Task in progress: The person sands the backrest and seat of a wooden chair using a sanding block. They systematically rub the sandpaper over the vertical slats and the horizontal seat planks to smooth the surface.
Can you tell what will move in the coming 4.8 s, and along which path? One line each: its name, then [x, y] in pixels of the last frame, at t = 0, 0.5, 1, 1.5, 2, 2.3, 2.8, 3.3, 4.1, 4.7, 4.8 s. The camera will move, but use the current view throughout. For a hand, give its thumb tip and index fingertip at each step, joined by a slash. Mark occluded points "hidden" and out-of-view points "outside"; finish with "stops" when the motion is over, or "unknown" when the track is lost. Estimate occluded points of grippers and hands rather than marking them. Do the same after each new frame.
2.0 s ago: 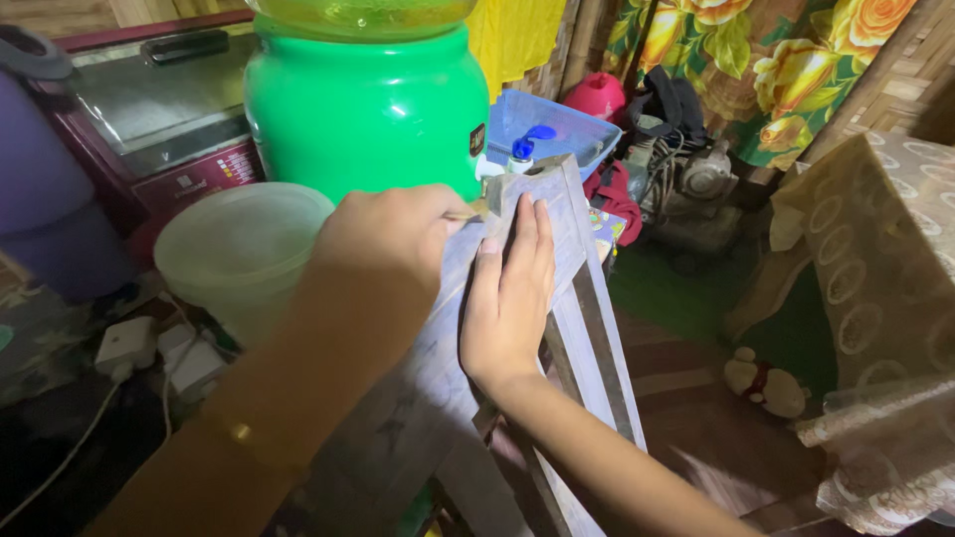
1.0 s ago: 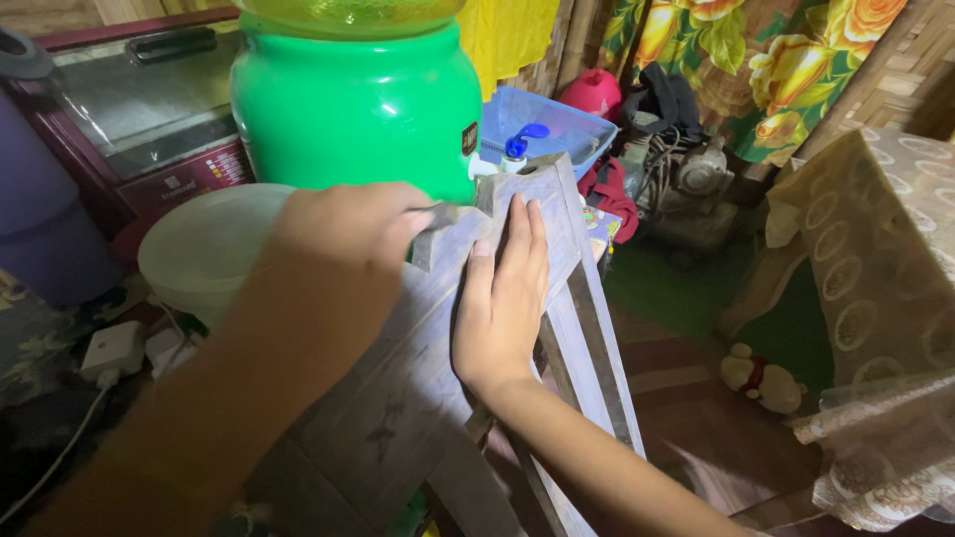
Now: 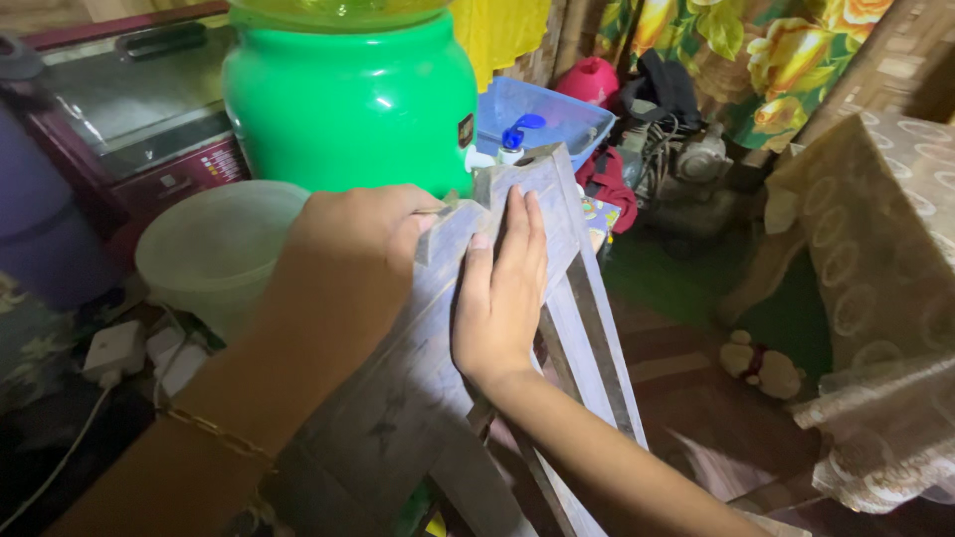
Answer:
folded piece of sandpaper: [439, 206] [474, 189] [464, 190] [449, 194] [472, 179] [472, 183] [466, 181] [465, 185] [470, 178] [480, 173] [479, 182]
left hand: [425, 217]/[431, 219] [457, 189]/[470, 183] [440, 196]/[451, 199] [428, 195]/[442, 199] [458, 178]/[464, 177] [458, 183]/[468, 182] [446, 186]/[452, 191] [446, 186]/[457, 184] [470, 184]/[468, 181] [483, 185]/[484, 177] [481, 189]/[487, 182]

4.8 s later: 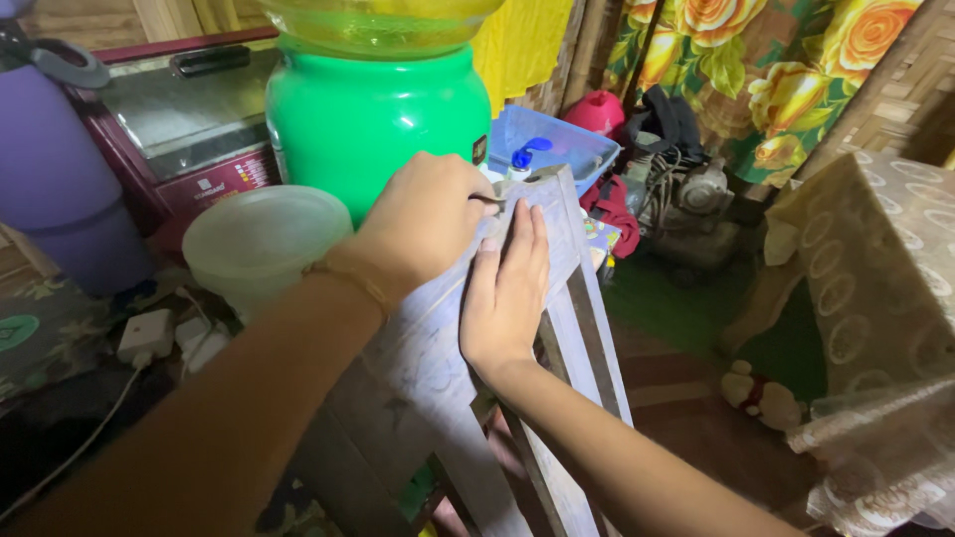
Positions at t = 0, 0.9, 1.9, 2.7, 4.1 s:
folded piece of sandpaper: [486, 200] [472, 223] [476, 217] [468, 195] [464, 218]
left hand: [488, 206]/[494, 201] [462, 229]/[476, 227] [467, 222]/[475, 219] [471, 206]/[469, 195] [440, 231]/[465, 212]

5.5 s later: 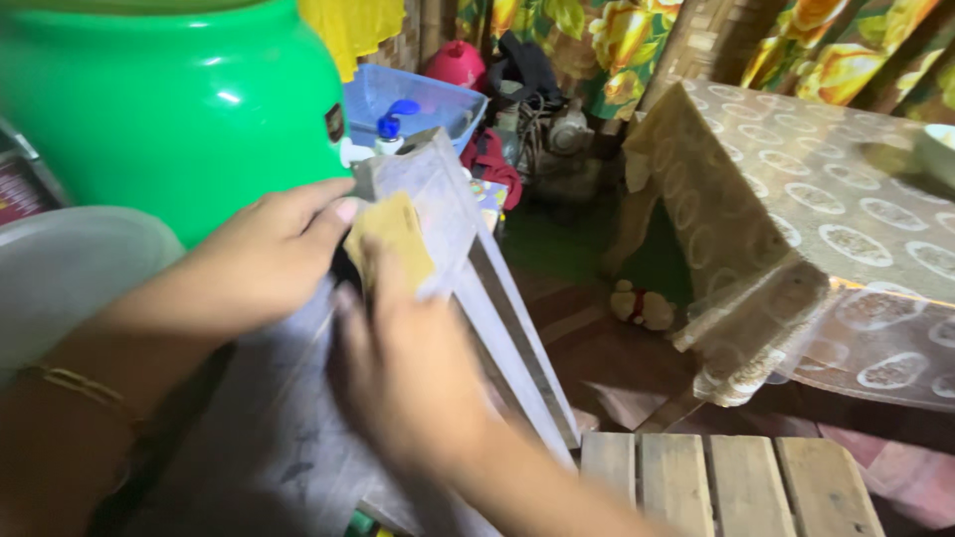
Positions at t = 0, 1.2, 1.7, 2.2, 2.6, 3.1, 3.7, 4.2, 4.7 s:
folded piece of sandpaper: [388, 243] [412, 209] [408, 201] [425, 211] [411, 247] [429, 238] [391, 333] [457, 197] [376, 308]
left hand: [346, 209]/[352, 202] [367, 190]/[365, 187] [369, 183]/[359, 181] [410, 130]/[407, 155] [411, 128]/[403, 154] [410, 129]/[399, 151] [405, 126]/[405, 168] [406, 131]/[413, 152] [405, 128]/[403, 156]
right hand: [355, 313]/[370, 241] [412, 275]/[409, 226] [408, 261]/[399, 208] [437, 248]/[421, 174] [423, 304]/[416, 233] [456, 284]/[446, 206] [429, 396]/[393, 286] [474, 243]/[466, 173] [400, 381]/[382, 256]

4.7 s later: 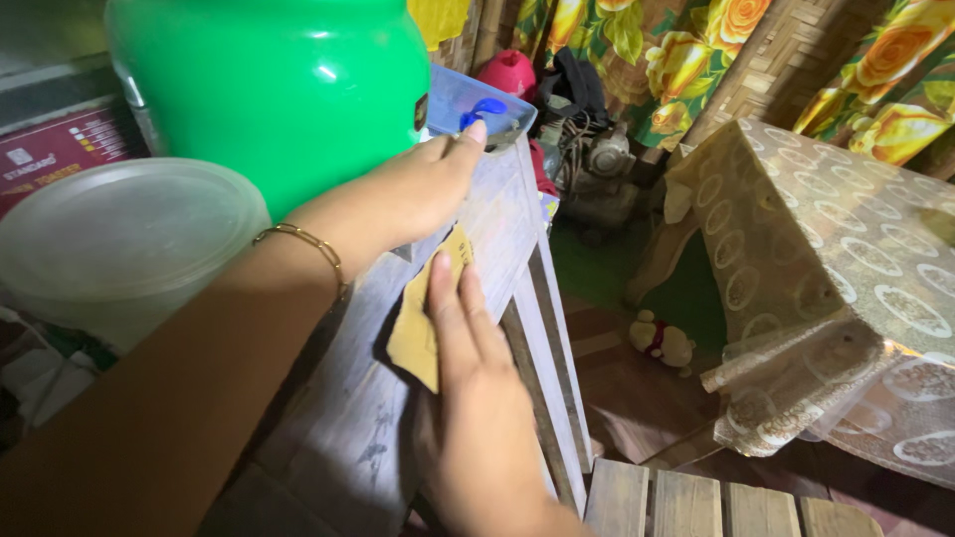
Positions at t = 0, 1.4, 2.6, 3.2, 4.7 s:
folded piece of sandpaper: [430, 309] [468, 141] [462, 152] [467, 134] [448, 141]
left hand: [476, 128]/[460, 154] [479, 202]/[441, 204] [461, 190]/[457, 194] [460, 200]/[436, 213] [456, 197]/[449, 203]
right hand: [441, 385]/[447, 257] [481, 147]/[480, 156] [477, 173]/[462, 145] [484, 146]/[486, 149] [466, 150]/[473, 157]

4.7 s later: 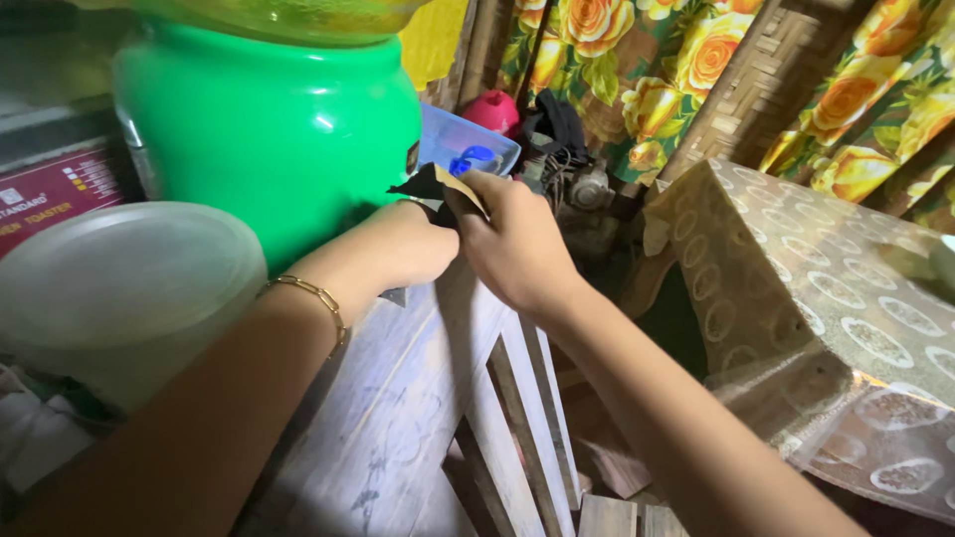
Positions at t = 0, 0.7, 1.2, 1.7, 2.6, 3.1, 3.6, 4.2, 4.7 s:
folded piece of sandpaper: [439, 189] [446, 181] [450, 184] [443, 192] [458, 190] [455, 186] [442, 184] [450, 190] [459, 178]
left hand: [445, 238]/[438, 242] [458, 263]/[439, 261] [459, 268]/[442, 262] [452, 254]/[454, 251] [459, 265]/[441, 264] [470, 266]/[449, 268] [451, 260]/[446, 260] [448, 258]/[438, 256] [447, 256]/[435, 260]
right hand: [455, 198]/[461, 204] [467, 196]/[466, 203] [466, 188]/[460, 184] [468, 211]/[461, 205] [470, 192]/[473, 195] [468, 186]/[476, 190] [450, 183]/[465, 196] [480, 232]/[477, 207] [480, 190]/[479, 186]

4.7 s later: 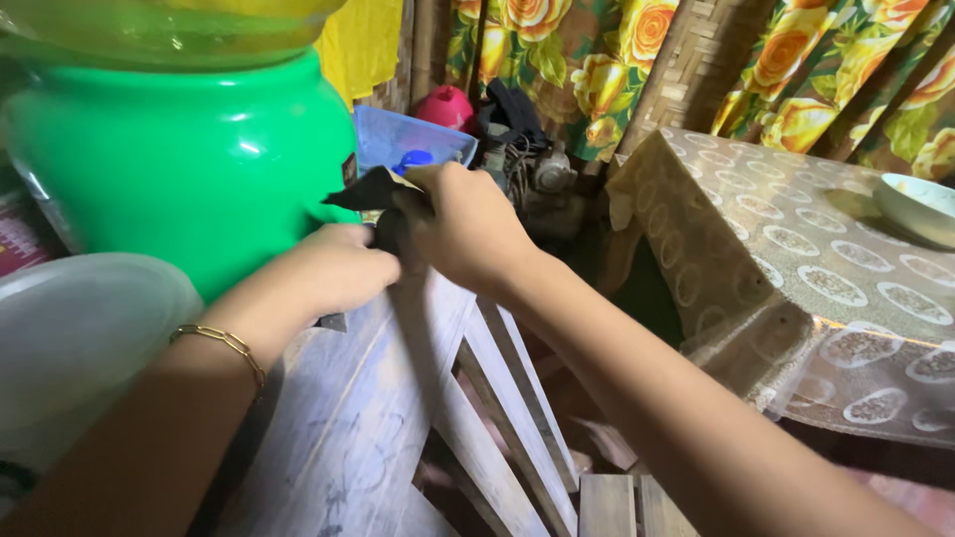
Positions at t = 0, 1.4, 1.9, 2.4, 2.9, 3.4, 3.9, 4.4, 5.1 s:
folded piece of sandpaper: [378, 191] [378, 190] [390, 204] [435, 194] [433, 231] [435, 183] [438, 171] [452, 167] [484, 241]
left hand: [389, 269]/[381, 275] [386, 246]/[382, 242] [379, 252]/[360, 277] [395, 242]/[385, 190] [401, 234]/[380, 219] [414, 257]/[409, 236] [421, 257]/[421, 226] [431, 246]/[419, 211] [419, 242]/[416, 227]
right hand: [400, 199]/[402, 195] [409, 215]/[408, 215] [409, 232]/[405, 223] [442, 227]/[440, 198] [453, 283]/[438, 234] [478, 210]/[426, 192] [473, 191]/[428, 179] [478, 190]/[423, 163] [489, 286]/[490, 245]

